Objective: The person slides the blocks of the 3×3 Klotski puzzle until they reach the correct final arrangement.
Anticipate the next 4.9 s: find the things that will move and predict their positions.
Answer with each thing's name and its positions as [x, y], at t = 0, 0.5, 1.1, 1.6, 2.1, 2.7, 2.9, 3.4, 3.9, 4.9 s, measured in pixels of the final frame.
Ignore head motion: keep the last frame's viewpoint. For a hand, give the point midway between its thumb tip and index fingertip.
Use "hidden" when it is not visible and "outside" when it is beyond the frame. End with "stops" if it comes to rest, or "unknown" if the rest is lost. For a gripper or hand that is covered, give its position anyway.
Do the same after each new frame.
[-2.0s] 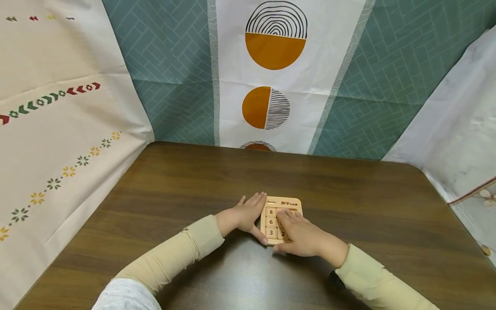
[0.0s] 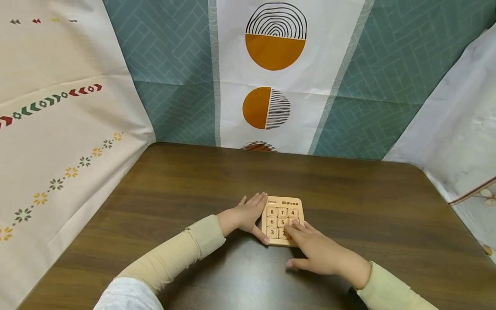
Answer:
wooden number 6 tile: [272, 221] [272, 221] [272, 221] [272, 221] [273, 223] [273, 233] stops
wooden number 2 tile: [284, 232] [295, 234] hidden hidden hidden hidden hidden hidden hidden [295, 233]
wooden number 3 tile: [272, 232] [272, 232] [273, 232] [285, 233] hidden hidden hidden hidden hidden [283, 232]
right hand: [284, 244] [295, 251] [270, 251] [282, 251] [272, 241] [269, 254] [268, 246] [266, 235] [268, 228] [282, 227]

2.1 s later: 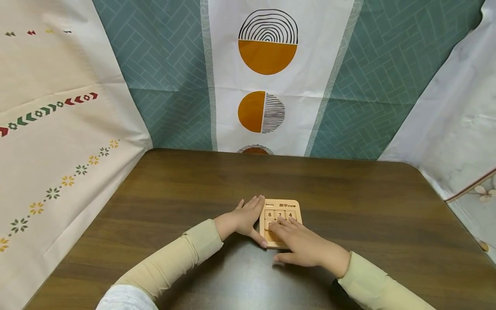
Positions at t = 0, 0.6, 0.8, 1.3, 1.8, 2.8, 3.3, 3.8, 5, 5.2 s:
wooden number 6 tile: [270, 226] [270, 236] stops
wooden number 7 tile: [280, 214] [280, 214] [280, 214] [280, 214] [280, 214] [280, 214] [269, 214] stops
wooden number 4 tile: [291, 215] [291, 215] [291, 215] [291, 215] hidden hidden hidden [290, 215] [279, 214] [279, 214]
wooden number 1 tile: [291, 225] [291, 225] [291, 225] [291, 225] [291, 225] [291, 225] [291, 225] [291, 225] [290, 222] [288, 215]
right hand: [269, 243] [266, 256] [265, 249] [263, 238] [265, 230] [279, 229] [270, 230] [287, 228] [286, 235] [286, 231]

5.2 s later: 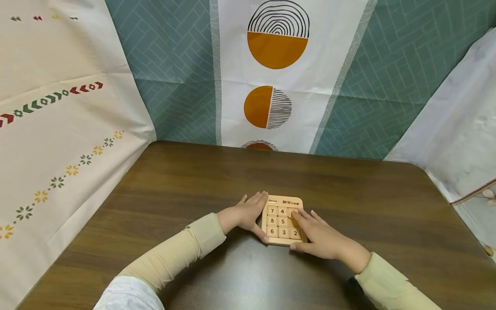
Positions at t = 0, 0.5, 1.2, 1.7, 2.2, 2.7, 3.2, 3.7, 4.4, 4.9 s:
wooden number 6 tile: [272, 232] [272, 232] [272, 232] [272, 232] [274, 231] [277, 231] [285, 232] stops
wooden number 8 tile: [272, 220] [272, 220] [272, 220] [272, 220] [272, 220] [272, 220] [272, 220] [273, 223] [272, 231] [272, 231]
wooden number 2 tile: [295, 233] [296, 231] [297, 218] stops
wooden number 3 tile: [284, 232] [284, 232] [285, 232] [295, 233] hidden hidden hidden hidden hidden hidden
right hand: [289, 229] [292, 245] [282, 250] [290, 251] [272, 251] [277, 251] [286, 249] [266, 242] [267, 227] [269, 239]

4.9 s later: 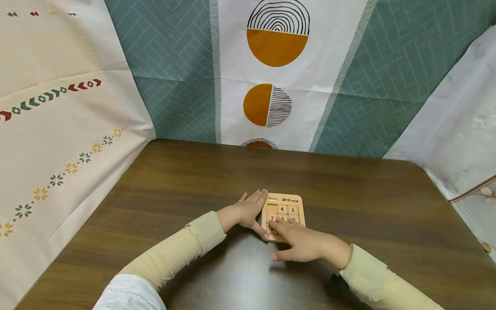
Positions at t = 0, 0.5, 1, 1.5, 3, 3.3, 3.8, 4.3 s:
wooden number 4 tile: [282, 209] [280, 209] [272, 208] stops
wooden number 1 tile: [293, 210] [293, 210] [292, 209] [281, 209] stops
wooden number 3 tile: hidden hidden [295, 230] hidden [295, 230] [294, 221] stops
right hand: [268, 237] [272, 223] [281, 221] [272, 221] [291, 248] [289, 239] [278, 247] [281, 247]

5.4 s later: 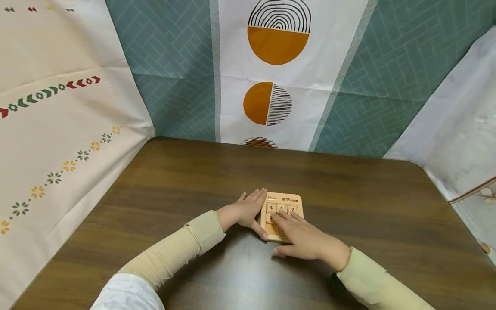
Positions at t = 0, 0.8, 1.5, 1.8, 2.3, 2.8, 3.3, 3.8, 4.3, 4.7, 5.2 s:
wooden number 7 tile: [271, 218] [272, 228] stops
wooden number 4 tile: [271, 208] [272, 209] [272, 219] stops
wooden number 1 tile: [282, 208] [282, 208] [282, 208] [281, 208] [272, 208] stops
wooden number 2 tile: [293, 209] [293, 209] [293, 209] hidden hidden hidden [292, 209] [282, 208] stops
right hand: [271, 233] [267, 228] [268, 234] [276, 223] [266, 223] [279, 219] [287, 222] [280, 223] [291, 237] stops

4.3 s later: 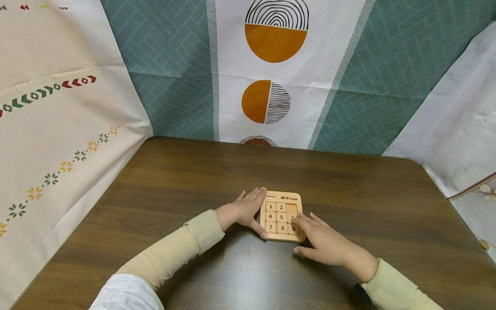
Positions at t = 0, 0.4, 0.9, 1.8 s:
wooden number 3 tile: [292, 219] [293, 215] [292, 208] [292, 208]

